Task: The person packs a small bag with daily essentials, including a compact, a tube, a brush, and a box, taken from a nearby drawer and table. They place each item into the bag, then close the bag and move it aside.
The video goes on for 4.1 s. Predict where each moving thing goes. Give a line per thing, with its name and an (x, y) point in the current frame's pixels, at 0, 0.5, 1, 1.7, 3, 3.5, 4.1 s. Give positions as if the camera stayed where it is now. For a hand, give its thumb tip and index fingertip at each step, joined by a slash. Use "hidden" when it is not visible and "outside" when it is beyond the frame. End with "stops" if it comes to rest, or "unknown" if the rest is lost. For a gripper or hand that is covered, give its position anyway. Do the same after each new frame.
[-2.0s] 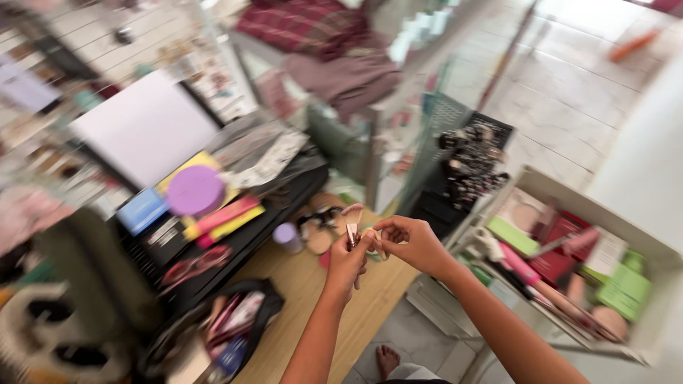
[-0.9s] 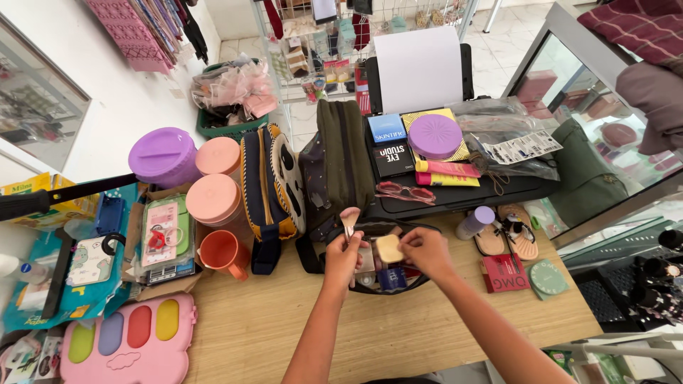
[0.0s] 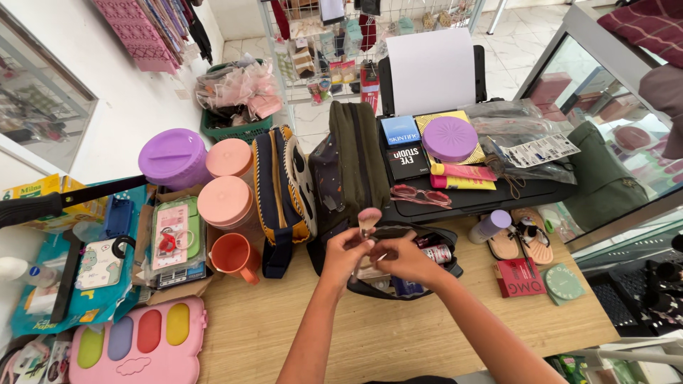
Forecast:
pink makeup brush: (365, 231) (378, 235) (392, 246) hidden hidden hidden hidden
left hand: (370, 243)/(372, 232) (394, 235)/(393, 225) (376, 243)/(375, 232) (394, 240)/(398, 230) (675, 336)/outside (680, 365)/outside outside
right hand: (376, 262)/(371, 256) (394, 247)/(393, 237) (408, 248)/(401, 240) (429, 252)/(417, 236) outside outside outside

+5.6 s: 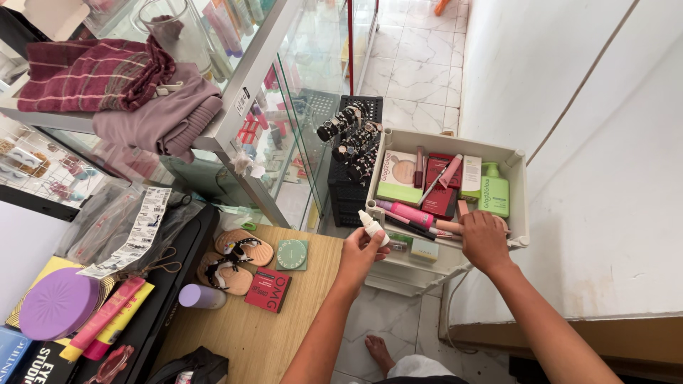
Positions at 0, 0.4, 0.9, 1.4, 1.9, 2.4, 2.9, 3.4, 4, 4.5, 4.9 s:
small white dropper bottle: (374, 228) (374, 233) (372, 235) (371, 237) (361, 245) (248, 306) outside hidden hidden hidden hidden
peach cosmetic tube: (452, 227) (450, 231) (442, 235) (444, 232) (419, 223) (244, 310) outside outside outside outside outside
black zippered pouch: (190, 369) (190, 369) (190, 369) (190, 369) (190, 369) (190, 369) (190, 369) outside outside stops
left hand: (380, 231)/(383, 234) (382, 237)/(383, 239) (379, 239)/(381, 239) (378, 241)/(380, 242) (368, 252)/(369, 247) (271, 317)/(232, 292) outside outside outside outside outside
right hand: (466, 230)/(465, 223) (458, 231)/(463, 221) (457, 237)/(452, 223) (432, 242)/(439, 225) (418, 228)/(416, 218) (251, 319)/(256, 309) outside outside outside outside outside

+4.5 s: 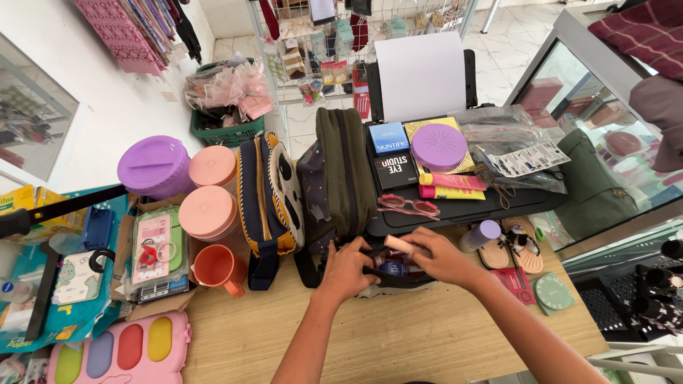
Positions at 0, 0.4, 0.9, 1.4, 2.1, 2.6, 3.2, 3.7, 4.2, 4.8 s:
peach cosmetic tube: (401, 245) (400, 260) (378, 258) stops
left hand: (377, 284)/(372, 274) (378, 282)/(375, 267) (374, 284)/(371, 270) (376, 286)/(370, 274) (403, 300)/(402, 266) (400, 293)/(399, 265) (398, 292)/(399, 265) (438, 270)/(439, 251) (434, 256)/(438, 253) (392, 257)/(397, 255)
right hand: (409, 254)/(399, 242) (411, 264)/(401, 257) (388, 260)/(381, 258) (413, 242)/(409, 237) (447, 269)/(441, 266) (453, 263)/(458, 270) (434, 256)/(434, 262) (444, 251)/(448, 258) (439, 264)/(441, 253) (436, 262)/(441, 257)

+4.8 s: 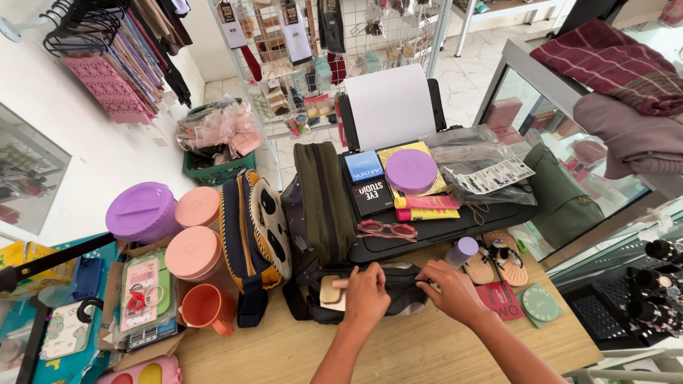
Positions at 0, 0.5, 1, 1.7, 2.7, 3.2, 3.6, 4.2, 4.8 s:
black zippered pouch: (371, 291) (372, 291) (376, 292) (376, 292) (386, 289) (386, 288) (386, 289) (378, 292) (374, 295)
olive space-print bag: (319, 207) (319, 207) (319, 207) (319, 207) (319, 207) (319, 207) (319, 207) (319, 207) (290, 209)
left hand: (376, 284)/(380, 282) (351, 291)/(355, 291) (310, 294)/(307, 292) (316, 302)/(317, 297) (311, 296)/(314, 297) (321, 297)/(316, 299) (321, 299)/(315, 300) (357, 237)/(326, 199) (283, 219)/(274, 206)
right hand: (419, 286)/(423, 280) (425, 286)/(430, 280) (434, 280)/(436, 273) (427, 281)/(427, 273) (342, 297)/(334, 294) (331, 298)/(333, 294) (329, 300)/(328, 292) (413, 324)/(391, 263) (411, 319)/(394, 262)

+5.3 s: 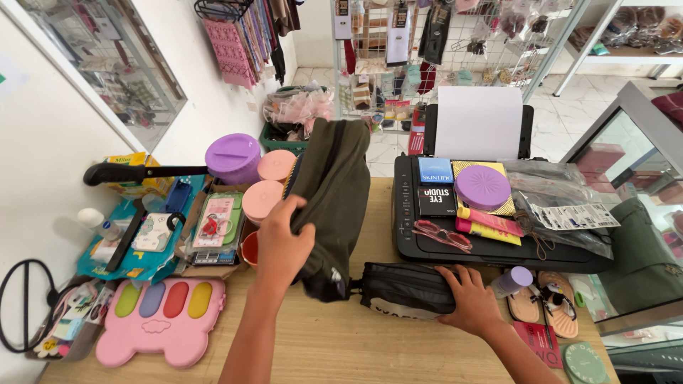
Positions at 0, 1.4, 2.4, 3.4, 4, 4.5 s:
black zippered pouch: (411, 290) (380, 284) (364, 213) (370, 213) stops
olive space-print bag: (331, 208) (291, 336) (256, 342) (240, 353) (316, 320) (321, 244)
navy and yellow panda bag: (292, 176) (292, 176) (292, 176) (265, 215) (384, 279) (479, 305)
left hand: (305, 224)/(301, 205) (216, 343)/(223, 340) (223, 354)/(173, 353) (214, 352)/(194, 325) (307, 294)/(291, 267) (322, 207)/(313, 182)
right hand: (440, 323)/(439, 266) (374, 312)/(406, 267) (353, 223)/(388, 192) (328, 200)/(334, 168) (465, 259)/(450, 228) (536, 315)/(524, 282)

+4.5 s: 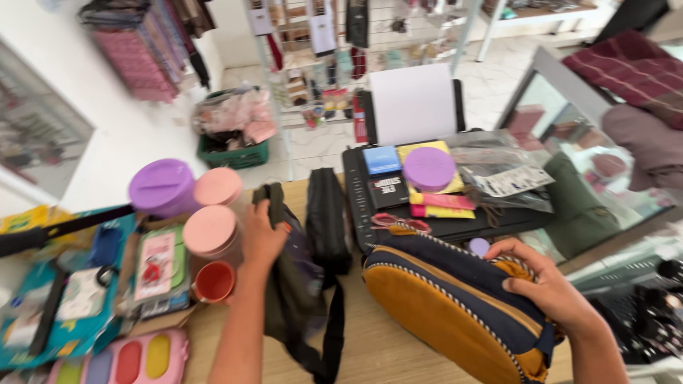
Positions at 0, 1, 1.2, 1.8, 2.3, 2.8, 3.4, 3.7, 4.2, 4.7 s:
olive space-print bag: (288, 261) (262, 231) stops
navy and yellow panda bag: (459, 304) (464, 313) (478, 327) (439, 301) (412, 287) (415, 283) (414, 284) (410, 284) (413, 286) (418, 285)
left hand: (281, 223)/(267, 200) (379, 256)/(369, 261) (434, 284)/(413, 310) (444, 269)/(444, 263) (397, 264)/(401, 248) (384, 277)/(388, 266) (392, 294)/(379, 265) (388, 300)/(377, 264) (391, 298)/(382, 260) (392, 299)/(373, 259)
right hand: (507, 289)/(491, 261) (496, 301)/(479, 286) (501, 308)/(487, 293) (432, 307)/(435, 286) (456, 277)/(456, 267) (481, 267)/(483, 257) (475, 268)/(482, 272) (465, 272)/(474, 275) (394, 272)/(405, 277) (373, 260)/(381, 257)

